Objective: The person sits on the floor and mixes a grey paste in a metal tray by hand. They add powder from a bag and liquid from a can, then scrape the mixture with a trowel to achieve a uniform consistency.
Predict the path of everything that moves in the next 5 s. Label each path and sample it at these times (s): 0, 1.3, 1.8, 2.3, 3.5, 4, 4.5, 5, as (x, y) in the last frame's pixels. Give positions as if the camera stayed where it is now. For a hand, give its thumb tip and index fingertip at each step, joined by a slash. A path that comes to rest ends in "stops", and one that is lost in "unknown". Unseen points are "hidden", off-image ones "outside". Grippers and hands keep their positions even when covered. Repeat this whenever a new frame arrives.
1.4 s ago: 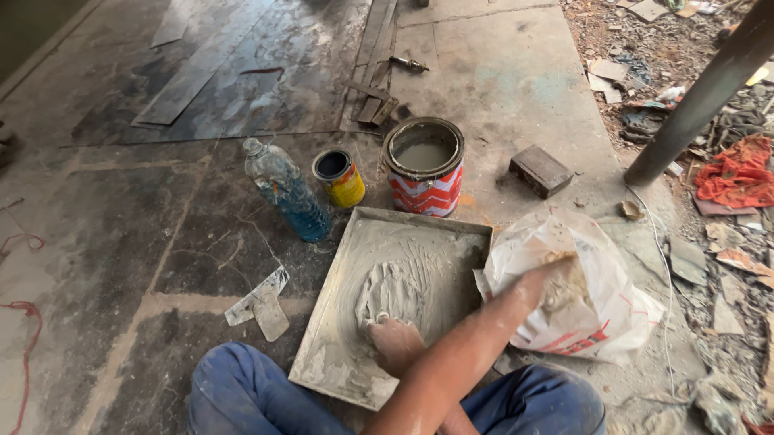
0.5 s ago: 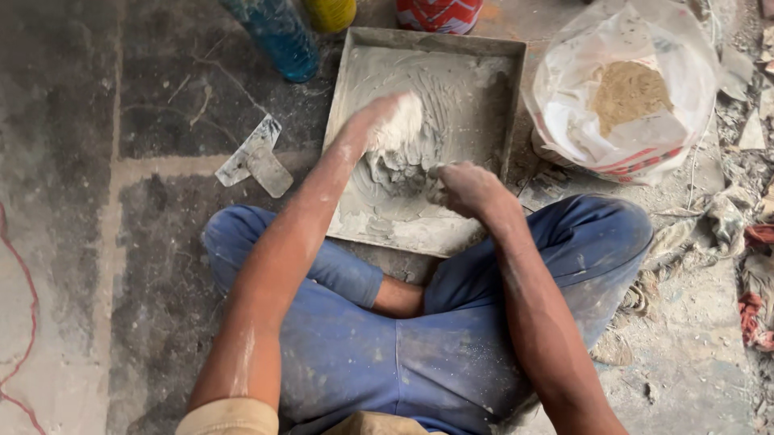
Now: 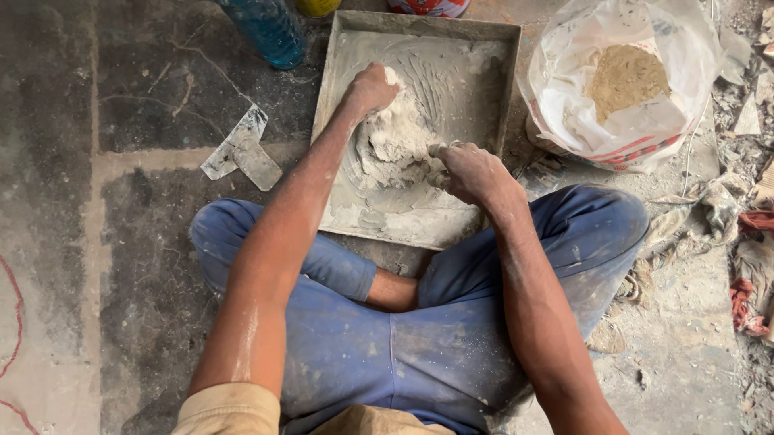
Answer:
small yellow paint can: (316, 6) (316, 6) (316, 6) (316, 6) (316, 6) (347, 5) (382, 4) (389, 76)
left hand: (402, 89)/(375, 66) (432, 77)/(426, 83) (688, 64)/(669, 64) (564, 109)/(596, 64) (344, 104)/(320, 68) unknown
right hand: (435, 180)/(432, 153) (437, 183)/(442, 170) (437, 184)/(437, 172) (420, 190)/(418, 178) (400, 173)/(401, 150) (411, 139)/(415, 124) (445, 93)/(432, 94) (416, 108)/(399, 102)

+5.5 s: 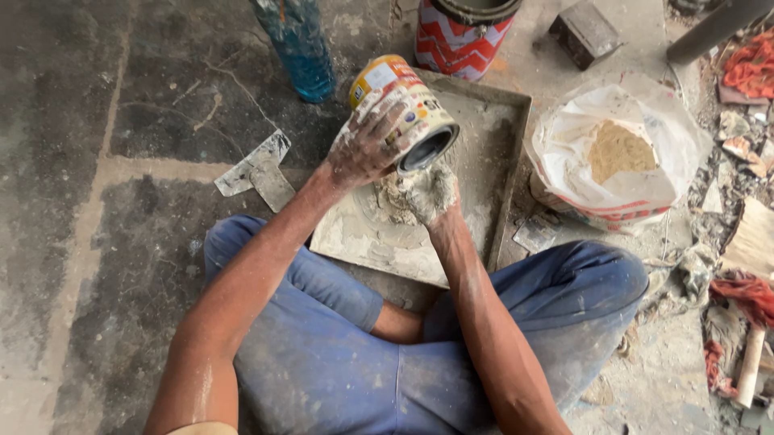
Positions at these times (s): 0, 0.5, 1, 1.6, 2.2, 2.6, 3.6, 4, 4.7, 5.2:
small yellow paint can: (403, 112) (395, 111) (329, 128) (349, 146) (385, 125) (343, 117) (316, 120) (309, 121) stops
left hand: (412, 162)/(423, 129) (403, 152)/(409, 122) (354, 148)/(291, 106) (374, 180)/(332, 129) (395, 167)/(406, 150) (369, 144)/(303, 98) (344, 135)/(273, 106) (334, 132)/(266, 108) (282, 145)/(256, 117) (274, 122)/(261, 107)
right hand: (429, 156)/(413, 146) (428, 160)/(409, 149) (423, 120)/(415, 138) (441, 149)/(430, 156) (420, 162)/(402, 164) (424, 134)/(422, 139) (422, 175)/(417, 168) (423, 167)/(420, 156) (411, 178)/(407, 177) (427, 160)/(437, 160)

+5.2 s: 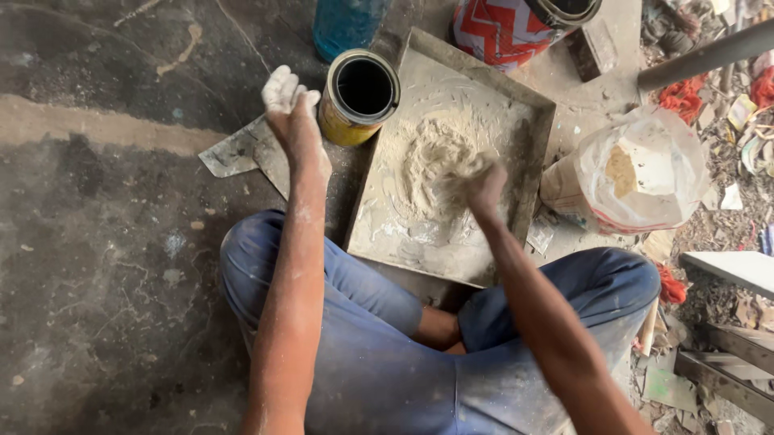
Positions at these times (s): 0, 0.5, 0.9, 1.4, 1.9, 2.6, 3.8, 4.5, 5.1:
left hand: (304, 84)/(280, 57) (278, 83)/(268, 67) (270, 92)/(263, 73) (266, 100)/(258, 80) (266, 96)/(264, 78) (265, 89)/(263, 69) (264, 81)/(266, 58) (266, 82)/(272, 59) (274, 83)/(276, 60)
right hand: (460, 152)/(471, 154) (437, 173)/(440, 163) (464, 193)/(475, 177) (472, 124)/(475, 112) (482, 141)/(482, 127) (386, 151)/(385, 127) (452, 193)/(436, 196) (485, 193)/(492, 171) (399, 123)/(404, 120)

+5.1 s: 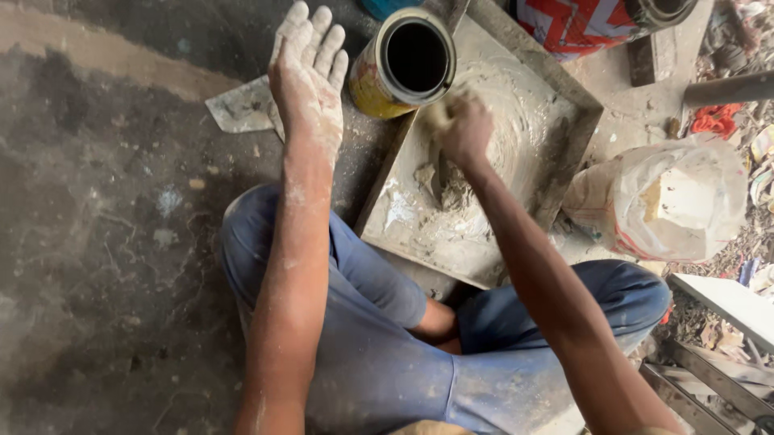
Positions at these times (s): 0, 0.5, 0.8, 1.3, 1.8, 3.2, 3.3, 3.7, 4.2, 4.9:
left hand: (296, 23)/outside (296, 25)/outside (295, 24)/outside (294, 24)/outside (301, 16)/outside (318, 22)/outside (318, 20)/outside outside (303, 8)/outside (313, 7)/outside
right hand: (428, 94)/(434, 93) (483, 185)/(477, 163) (451, 149)/(463, 121) (487, 199)/(484, 198) (502, 129)/(503, 124) (446, 196)/(447, 189) (476, 167)/(468, 142) (477, 89)/(479, 85) (429, 222)/(429, 203) (476, 210)/(474, 184)

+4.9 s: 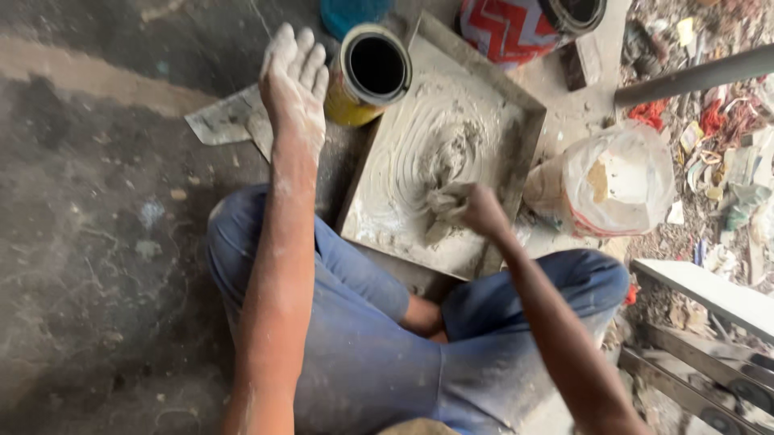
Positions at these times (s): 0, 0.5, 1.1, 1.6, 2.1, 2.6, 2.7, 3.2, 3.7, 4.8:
left hand: (279, 29)/(285, 4) (282, 38)/(288, 15) (274, 41)/(290, 24) (273, 40)/(290, 29) (274, 34)/(280, 9) (281, 36)/(285, 12) (274, 36)/(288, 15) (279, 39)/(284, 14) (283, 46)/(285, 21) (281, 40)/(280, 14)
right hand: (442, 207)/(438, 184) (473, 160)/(485, 165) (415, 122)/(413, 102) (455, 200)/(457, 192) (457, 214)/(448, 194) (482, 132)/(480, 126) (477, 131)/(473, 122) (471, 168)/(481, 161) (470, 200)/(500, 195) (449, 199)/(447, 189)

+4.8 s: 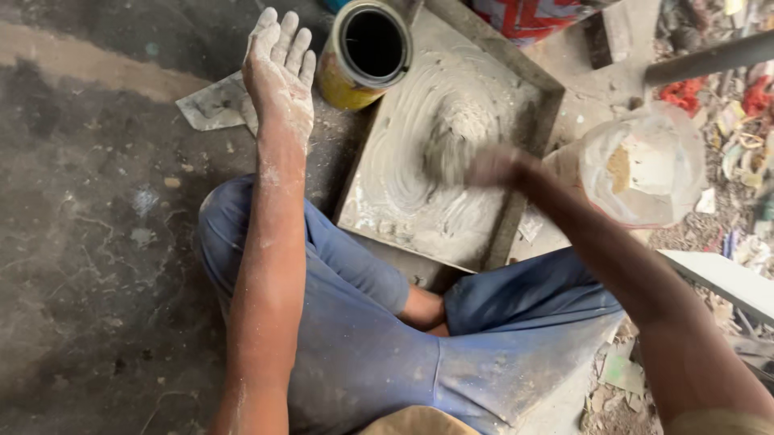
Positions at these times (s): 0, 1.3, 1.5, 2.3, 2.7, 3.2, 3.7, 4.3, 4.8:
plastic bottle of blue liquid: (335, 4) (335, 4) (335, 4) outside outside outside outside (428, 25) (398, 39)
left hand: (264, 13)/outside (249, 312)/(191, 290) (261, 187)/(196, 131) outside outside outside outside (475, 79)/(515, 108) (420, 118)/(455, 151)
right hand: (453, 185)/(451, 175) (430, 157)/(433, 159) (435, 154)/(443, 153) (420, 133)/(417, 124) (412, 130)/(409, 126) (422, 133)/(421, 127) (449, 115)/(442, 111) (515, 105)/(509, 104) (522, 101)/(511, 99)

